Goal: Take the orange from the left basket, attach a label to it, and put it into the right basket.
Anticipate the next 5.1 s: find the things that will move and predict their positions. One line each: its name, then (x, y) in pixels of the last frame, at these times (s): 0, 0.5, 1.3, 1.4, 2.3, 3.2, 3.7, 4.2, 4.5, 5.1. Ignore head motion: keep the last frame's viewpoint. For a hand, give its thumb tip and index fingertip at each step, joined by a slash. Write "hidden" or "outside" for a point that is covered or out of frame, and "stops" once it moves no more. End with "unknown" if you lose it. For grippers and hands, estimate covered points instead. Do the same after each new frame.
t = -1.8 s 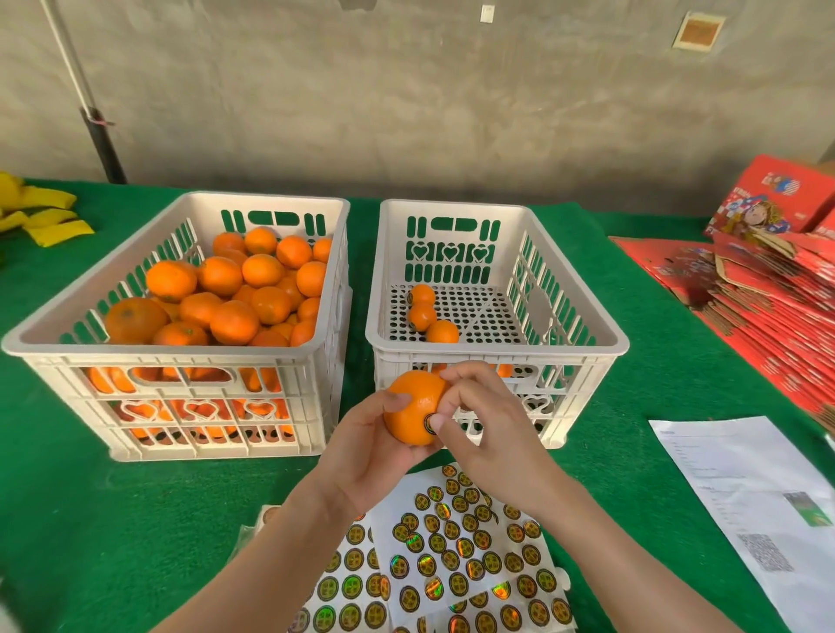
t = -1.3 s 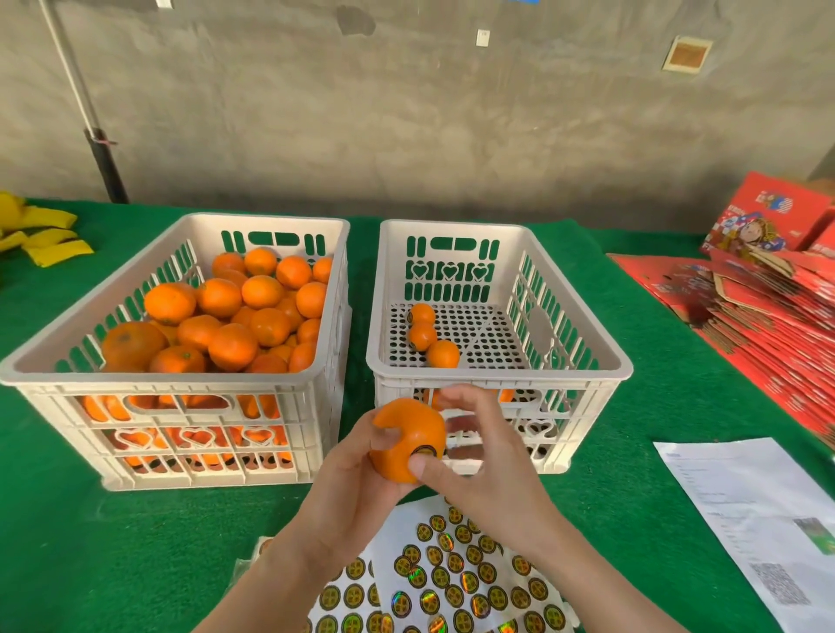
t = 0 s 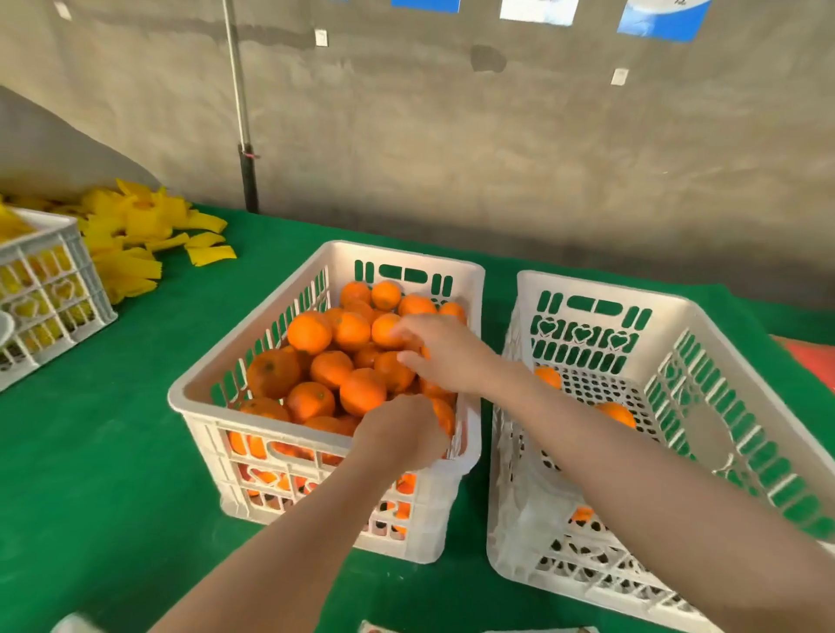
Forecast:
orange: (363, 390) (366, 378) outside outside outside outside outside outside outside (660, 397)
round holographic label: hidden hidden hidden hidden hidden outside outside outside outside (674, 387)
left hand: (433, 424)/(423, 434) (426, 409)/(417, 412) (552, 596)/(560, 590) outside outside outside outside/(617, 597) outside/(613, 596) outside/(619, 593) (572, 428)/(572, 443)
right hand: (395, 352)/(388, 337) (355, 388)/(355, 341) outside outside outside/(621, 631) outside outside outside outside/(685, 606) (639, 427)/(660, 366)

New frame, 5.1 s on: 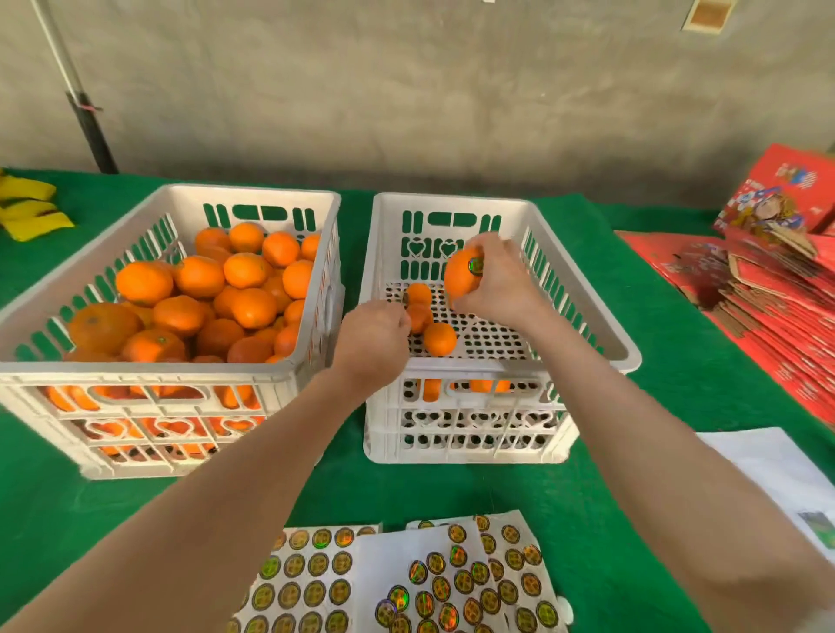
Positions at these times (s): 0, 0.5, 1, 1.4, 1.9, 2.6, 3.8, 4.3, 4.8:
orange: (466, 275) (502, 345) (473, 329) stops
large orange: (103, 328) (103, 328) (103, 328) (117, 305) (136, 276) (268, 453) (374, 509) (378, 509) (380, 486)
round holographic label: (476, 265) (466, 283) (458, 299) (458, 299) hidden hidden hidden hidden hidden
round holographic label: hidden hidden hidden hidden hidden hidden (407, 560) (394, 553) (406, 495)
white sheet of round labels: (424, 581) (424, 581) (424, 581) (424, 581) (424, 581) (424, 581) (421, 607) (417, 602) (429, 625)
left hand: (396, 316)/(401, 330) (391, 319)/(408, 317) (278, 278)/(283, 264) (111, 320)/(121, 311) (155, 302)/(144, 251) (254, 476)/(301, 416) (361, 489)/(384, 484) (371, 486)/(392, 489) (368, 458)/(404, 478)
right hand: (452, 304)/(465, 249) (496, 335)/(486, 298) (362, 349)/(356, 350) (351, 346)/(348, 346) (359, 342)/(355, 347) (393, 471)/(382, 470) (401, 567)/(409, 560) (404, 552)/(406, 564) (385, 538)/(405, 451)

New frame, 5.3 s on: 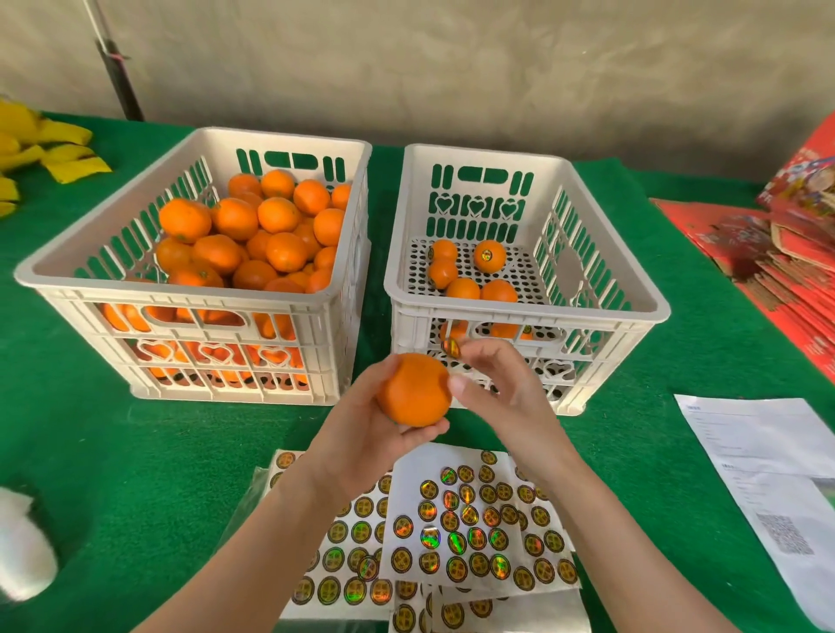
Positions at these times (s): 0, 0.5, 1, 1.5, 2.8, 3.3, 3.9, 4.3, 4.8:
large orange: (415, 389) (412, 392) (409, 366) (429, 257) hidden hidden (426, 285) stops
orange: (278, 215) (278, 215) (278, 215) (278, 215) (275, 210) (284, 154) (366, 404) (440, 426) (434, 438)
round holographic label: (451, 347) (431, 400) (425, 376) (435, 246) hidden hidden hidden hidden hidden
white sheet of round labels: (454, 516) (454, 516) (454, 516) (454, 516) (454, 516) (454, 516) (454, 516) (471, 521) (467, 521)
left hand: (403, 363)/(421, 362) (408, 361)/(427, 362) (392, 330)/(422, 345) (302, 259)/(293, 262) (295, 222)/(276, 194) (289, 136)/(297, 144) (389, 415)/(381, 395) (466, 440)/(456, 419) (459, 458)/(439, 446)
right hand: (442, 380)/(452, 354) (430, 391)/(434, 397) (374, 411)/(420, 318) (430, 281)/(431, 249) (324, 267)/(313, 249) (332, 270)/(330, 244) (483, 429)/(467, 420) (469, 440)/(466, 445) (502, 444)/(489, 437)

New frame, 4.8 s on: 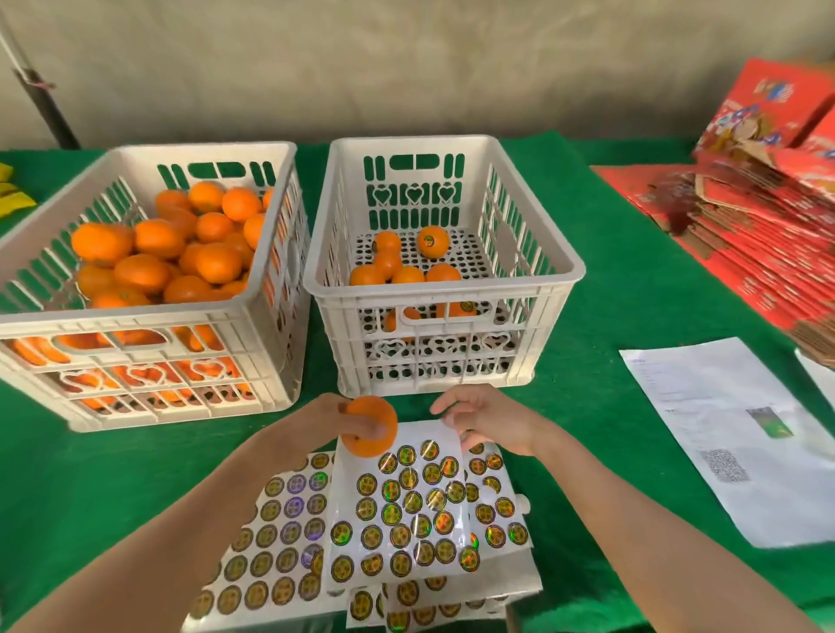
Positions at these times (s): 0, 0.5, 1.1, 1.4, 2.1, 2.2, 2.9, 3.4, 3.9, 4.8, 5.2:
orange: (368, 426) (374, 428) (404, 427) (397, 414) (385, 411) (386, 412) (377, 401) (366, 361) (361, 356) (473, 282) (474, 279)
round holographic label: hidden hidden hidden (433, 432) (428, 411) (428, 411) (427, 384) (384, 357) (375, 355) hidden hidden
left hand: (390, 440)/(381, 433) (398, 442)/(387, 424) (417, 418)/(412, 415) (396, 407)/(424, 399) (386, 401)/(410, 383) (385, 405)/(405, 384) (382, 425)/(400, 378) (355, 334)/(377, 319) (348, 338)/(378, 321) (351, 256)/(364, 242) (321, 252)/(330, 233)
right hand: (446, 422)/(432, 417) (493, 503)/(476, 483) (461, 473)/(469, 463) (442, 430)/(453, 440) (420, 420)/(415, 406) (416, 420)/(413, 406) (433, 375)/(423, 388) (386, 351)/(373, 349) (366, 358)/(391, 331) (459, 279)/(457, 268) (344, 209)/(336, 188)

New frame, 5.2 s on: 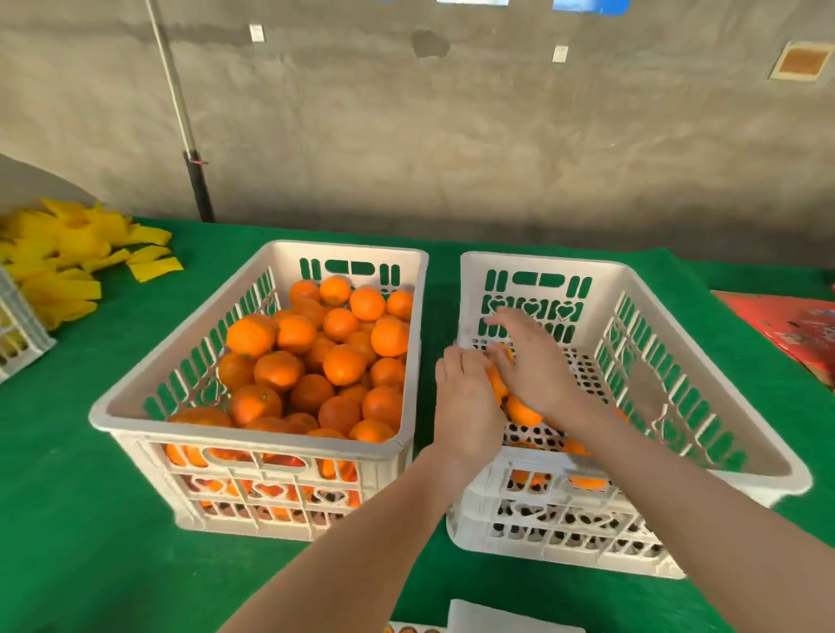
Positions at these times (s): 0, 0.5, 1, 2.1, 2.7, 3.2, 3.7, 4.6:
orange: (344, 364) (345, 358) (358, 343) (441, 594) (486, 597) (492, 618) (489, 556) (487, 534)
round holographic label: hidden hidden hidden hidden outside (567, 618) (568, 594) (525, 587)
white sheet of round labels: (509, 620) (509, 620) (509, 620) outside outside outside stops
left hand: (470, 391)/(481, 370) (337, 349)/(332, 336) (367, 360)/(360, 317) (469, 598)/(448, 576) outside/(506, 569) outside/(525, 612) (542, 614)/(524, 544) (492, 522)/(506, 509)
right hand: (495, 345)/(488, 320) (389, 381)/(381, 359) (392, 379)/(391, 349) (501, 590)/(509, 606) outside (575, 618)/(574, 632) (567, 591)/(575, 611) (521, 605)/(551, 523)

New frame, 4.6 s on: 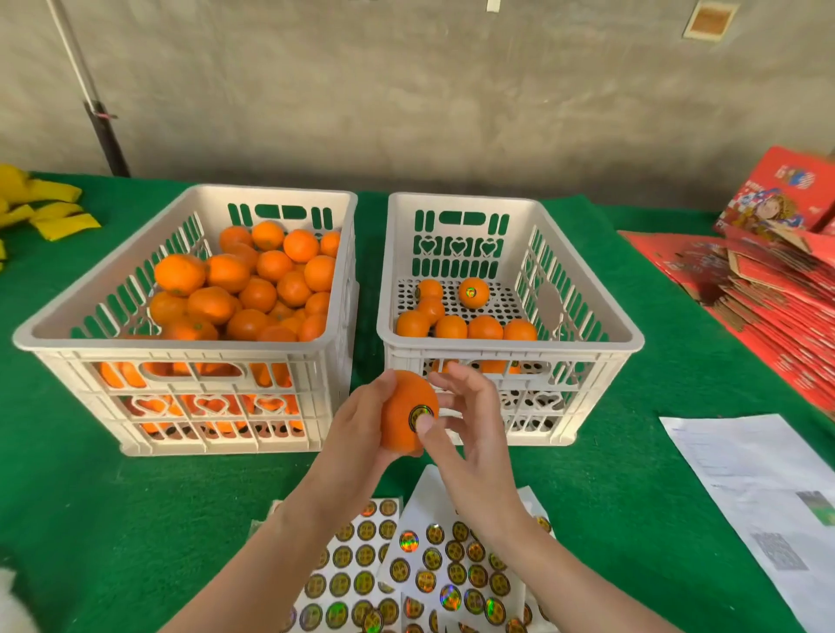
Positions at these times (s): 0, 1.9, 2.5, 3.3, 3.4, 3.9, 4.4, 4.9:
orange: (407, 412) (457, 298) stops
orange: (320, 273) (308, 244) (357, 331) (414, 471) (415, 470) (416, 470) (423, 459) (427, 443)
round holographic label: hidden hidden hidden hidden hidden (443, 519) (472, 443) (445, 452)
white sheet of round labels: (450, 555) (450, 555) (450, 555) (453, 542) (457, 547) (460, 551) (451, 529) (451, 529)
left hand: (393, 373)/(414, 378) (328, 251)/(295, 230) (381, 390)/(368, 300) (409, 462)/(412, 470) (421, 451)/(420, 463) (425, 461)/(426, 469) (448, 485)/(441, 441) (430, 406)/(449, 416)
right hand: (411, 420)/(437, 368) (394, 255)/(384, 250) (466, 462)/(481, 491) (475, 451)/(470, 449) (472, 470)/(466, 473) (453, 512)/(453, 520) (474, 441)/(481, 450) (445, 442)/(455, 445)

